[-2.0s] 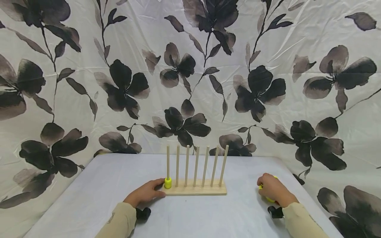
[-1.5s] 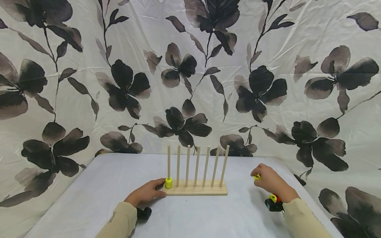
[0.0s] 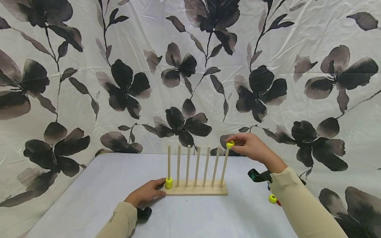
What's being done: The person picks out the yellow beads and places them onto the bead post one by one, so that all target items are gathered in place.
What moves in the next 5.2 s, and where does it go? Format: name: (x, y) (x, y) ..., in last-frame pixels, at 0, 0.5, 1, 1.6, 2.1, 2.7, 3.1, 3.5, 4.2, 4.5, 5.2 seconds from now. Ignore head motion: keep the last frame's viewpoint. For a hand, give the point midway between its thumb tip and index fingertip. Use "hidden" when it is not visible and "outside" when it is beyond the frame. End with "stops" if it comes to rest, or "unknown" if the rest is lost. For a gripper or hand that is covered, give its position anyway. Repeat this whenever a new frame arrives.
yellow bead: (230, 144) (217, 141) (205, 139) (190, 138) (180, 139) (172, 142) (170, 143) (169, 146) (169, 177) stops
right hand: (223, 145) (210, 141) (198, 139) (184, 138) (173, 139) (165, 141) (163, 142) (163, 145) (163, 147) (165, 146) (188, 143)

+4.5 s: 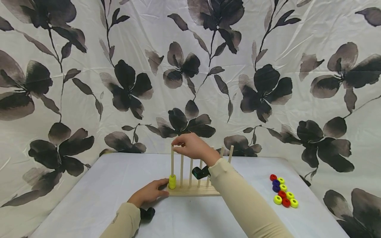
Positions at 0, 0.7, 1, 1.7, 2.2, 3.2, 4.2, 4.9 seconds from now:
yellow bead: (277, 200) (277, 200) (277, 200) (277, 200) (277, 200) (277, 200) (278, 198) (267, 187)
right hand: (168, 147) (191, 145) (205, 142) (230, 145) (243, 159) (264, 188) (268, 198) (256, 187)

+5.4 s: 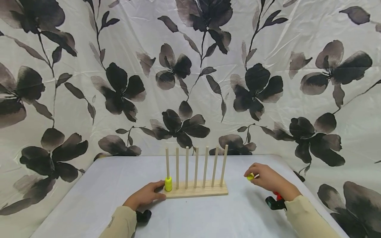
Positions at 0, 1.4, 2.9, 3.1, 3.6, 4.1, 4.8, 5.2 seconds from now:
yellow bead: (251, 177) (226, 153) (190, 140) (186, 141) (177, 141) (169, 145) (168, 150) (169, 175)
right hand: (241, 178) (219, 154) (183, 142) (179, 142) (170, 142) (162, 145) (161, 150) (162, 150)

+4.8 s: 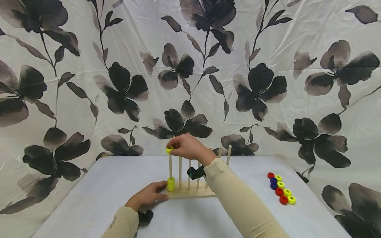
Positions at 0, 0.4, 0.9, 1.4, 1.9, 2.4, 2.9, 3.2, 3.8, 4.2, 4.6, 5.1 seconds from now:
yellow bead: (170, 150) (171, 176) stops
right hand: (163, 150) (164, 150) (174, 149) (187, 147) (211, 144) (234, 147) (250, 155) (256, 160) (269, 171) (270, 175) (271, 176) (274, 176)

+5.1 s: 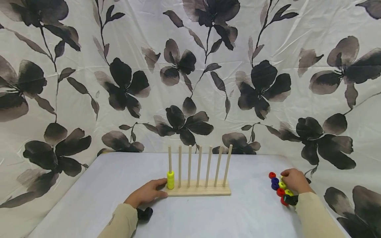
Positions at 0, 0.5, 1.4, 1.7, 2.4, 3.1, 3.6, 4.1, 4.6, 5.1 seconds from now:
yellow bead: (282, 178) (281, 175) (271, 166) (265, 163) (252, 155) (240, 147) (230, 141) (219, 139) (201, 137) (186, 136)
right hand: (275, 176) (273, 173) (261, 166) (255, 163) (243, 155) (232, 148) (222, 142) (210, 140) (193, 138) (180, 137)

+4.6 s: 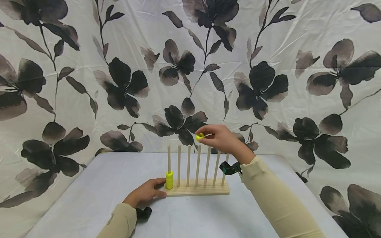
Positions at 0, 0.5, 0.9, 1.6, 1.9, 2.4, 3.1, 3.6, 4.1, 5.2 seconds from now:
yellow bead: (200, 137) (185, 136) (175, 139) (168, 142) (169, 146) (169, 170) stops
right hand: (192, 137) (179, 137) (169, 139) (162, 143) (163, 145) (164, 146) (179, 141) (202, 135) (220, 136) (252, 162)

